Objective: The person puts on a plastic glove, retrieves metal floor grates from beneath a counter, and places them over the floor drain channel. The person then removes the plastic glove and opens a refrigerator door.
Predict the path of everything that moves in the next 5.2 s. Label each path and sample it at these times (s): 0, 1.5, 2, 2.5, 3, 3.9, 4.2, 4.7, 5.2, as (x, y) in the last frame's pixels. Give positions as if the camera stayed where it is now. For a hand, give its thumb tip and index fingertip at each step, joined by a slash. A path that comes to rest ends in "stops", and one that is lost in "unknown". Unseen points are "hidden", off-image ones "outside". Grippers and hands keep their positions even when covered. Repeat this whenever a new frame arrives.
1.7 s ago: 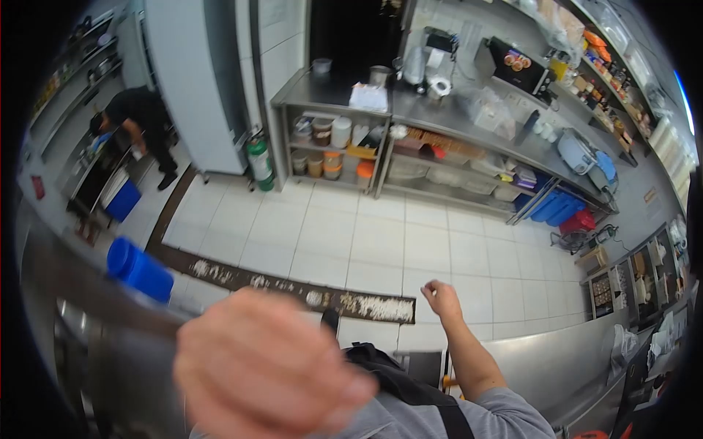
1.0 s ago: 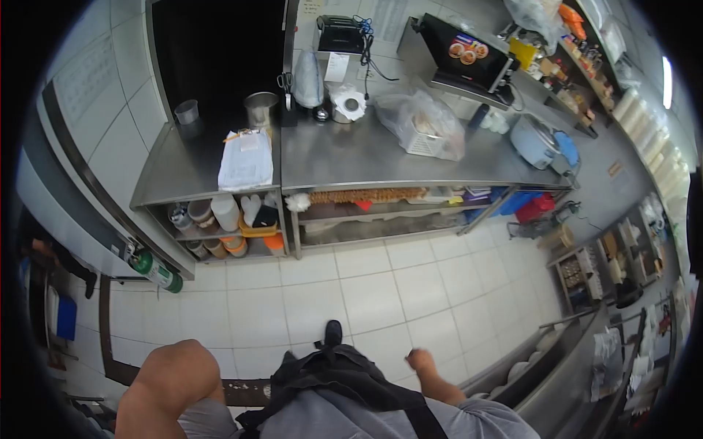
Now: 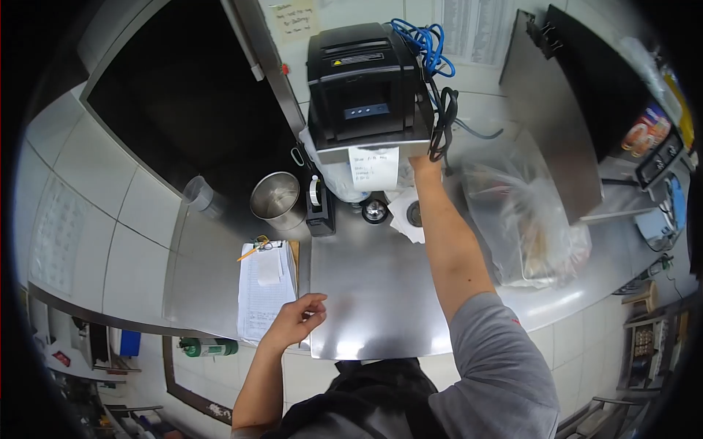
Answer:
clear plastic bag: hidden (474, 197) (380, 276) outside outside (122, 413) (103, 402) (106, 418) (84, 393)
left hand: (323, 316)/(324, 300) (390, 157)/(379, 148) (345, 290)/(355, 281) (216, 438)/(219, 436) outside (128, 411)/(127, 409) (98, 399)/(99, 394) (103, 418)/(105, 417) (81, 391)/(83, 392)
right hand: (404, 139)/(414, 132) (520, 214)/(515, 213) (422, 249)/(418, 250) outside/(218, 435) outside (116, 414)/(117, 412) (108, 404)/(108, 403) (102, 389)/(103, 389) (118, 370)/(120, 369)

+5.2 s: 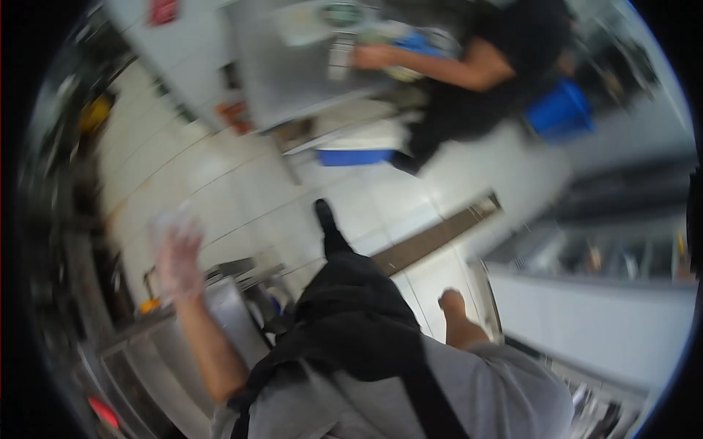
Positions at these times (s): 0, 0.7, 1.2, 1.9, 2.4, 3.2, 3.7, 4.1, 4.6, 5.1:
clear plastic bag: (178, 250) (159, 171) (193, 58) (215, 65) (224, 77) (178, 93) (139, 100) (127, 104) (127, 103) (135, 100)
left hand: (166, 242)/(159, 220) (160, 160)/(155, 160) (204, 48)/(206, 51) (227, 56)/(225, 66) (224, 82)/(231, 79) (184, 97)/(182, 100) (131, 107)/(139, 115) (119, 112)/(123, 116) (120, 112)/(124, 111) (130, 108)/(134, 109)
right hand: (440, 300)/(443, 300) (312, 123)/(315, 124) (287, 156)/(288, 164) (218, 201)/(221, 205) (158, 165)/(161, 169) (149, 138)/(145, 143) (116, 135)/(118, 132) (134, 138)/(135, 140) (130, 126)/(133, 133) (133, 134)/(136, 138)

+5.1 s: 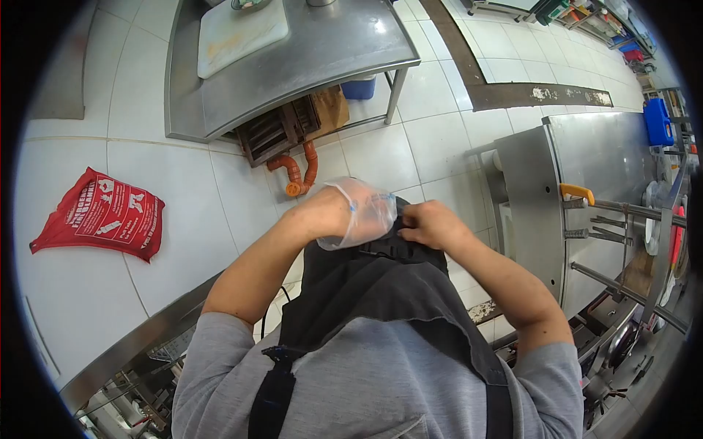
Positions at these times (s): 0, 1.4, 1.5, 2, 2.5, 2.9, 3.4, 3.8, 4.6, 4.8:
clear plastic bag: (357, 214) (292, 204) (279, 184) (267, 152) (267, 152) (272, 160) (273, 163) (277, 169) (309, 197) (347, 223)
brown metal floor grate: hidden hidden hidden hidden hidden hidden hidden hidden (296, 158) (314, 168)
brown metal floor grate: (269, 136) (269, 136) (269, 136) (264, 136) (266, 137) (268, 139) (270, 137) (271, 140) (292, 154) (311, 167)
left hand: (379, 219)/(375, 215) (299, 207)/(298, 205) (285, 182)/(285, 181) (274, 147)/(272, 143) (277, 152)/(275, 148) (281, 157)/(278, 155) (280, 156)/(277, 158) (282, 166)/(281, 164) (317, 197)/(315, 196) (357, 226)/(354, 224)
right hand: (403, 234)/(413, 226) (388, 213)/(383, 203) (382, 217)/(376, 206) (430, 193)/(436, 196) (429, 223)/(435, 223) (445, 238)/(451, 240) (446, 242)/(450, 245) (452, 260)/(456, 261) (449, 264)/(452, 266) (451, 265)/(454, 266)

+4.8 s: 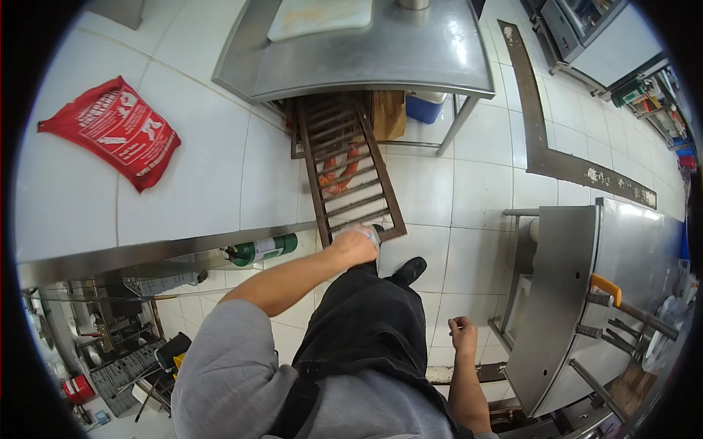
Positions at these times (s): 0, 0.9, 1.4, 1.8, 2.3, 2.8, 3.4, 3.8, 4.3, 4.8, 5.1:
clear plastic bag: (360, 238) (457, 319) (483, 436) outside outside (586, 437) (616, 421) (635, 401) (658, 370) hidden hidden
brown metal floor grate: (347, 167) (465, 346) outside outside outside outside (611, 424) (631, 405) (653, 375) hidden hidden
brown metal floor grate: (345, 165) (490, 337) outside outside outside outside (613, 427) (633, 407) hidden hidden hidden
left hand: (370, 245)/(367, 242) (444, 335)/(442, 325) (476, 438)/(474, 438) outside outside (583, 438)/outside (614, 422)/(613, 423) (632, 404)/(632, 405) (657, 370)/(656, 371) unknown
right hand: (452, 321)/(454, 323) (394, 400)/(392, 403) outside outside outside outside outside (610, 436)/(609, 436) unknown

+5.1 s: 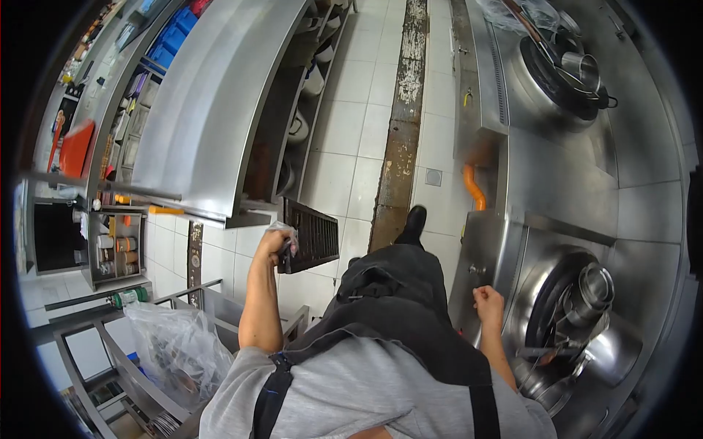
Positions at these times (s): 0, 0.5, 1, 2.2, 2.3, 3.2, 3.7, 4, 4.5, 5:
clear plastic bag: (282, 238) (306, 113) (353, 11) outside outside outside outside outside outside outside
brown metal floor grate: (311, 238) (335, 114) (365, 13) outside outside outside outside outside outside (413, 24)
brown metal floor grate: (308, 236) (332, 113) (363, 12) outside outside outside outside outside outside outside
left hand: (293, 236)/(292, 237) (316, 114)/(317, 114) (358, 11)/(360, 10) outside outside outside outside outside outside outside
right hand: (475, 292)/(476, 295) (492, 60)/(494, 63) (456, 16)/(458, 20) outside stops

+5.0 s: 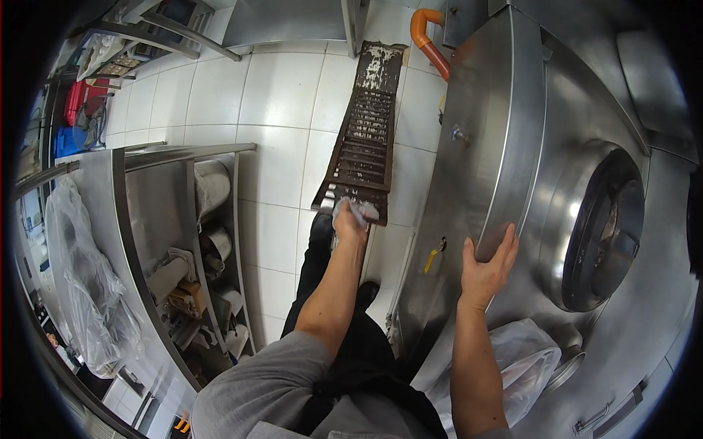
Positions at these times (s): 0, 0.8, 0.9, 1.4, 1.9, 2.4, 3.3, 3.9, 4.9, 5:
clear plastic bag: (354, 212) (354, 234) (353, 232) (252, 252) (143, 179) (141, 62) (176, 55) (195, 64) (331, 280) (334, 298)
brown metal floor grate: (357, 181) (347, 227) (348, 225) (272, 248) (176, 163) (188, 48) (221, 54) (241, 60) (343, 247) (343, 252)
left hand: (345, 195)/(350, 192) (343, 226)/(347, 222) (346, 219)/(349, 215) (249, 236)/(253, 236) (149, 155)/(154, 157) (156, 39)/(158, 43) (195, 42)/(187, 48) (220, 53)/(214, 64) (349, 288)/(340, 282) (345, 301)/(342, 299)
right hand: (472, 240)/(514, 223) (472, 247)/(513, 231) (473, 244)/(515, 229) (475, 243)/(516, 228) (478, 245)/(521, 229) (480, 241)/(519, 224) (477, 246)/(517, 228) (480, 241)/(520, 224) (450, 295)/(483, 289) (449, 291)/(480, 285)

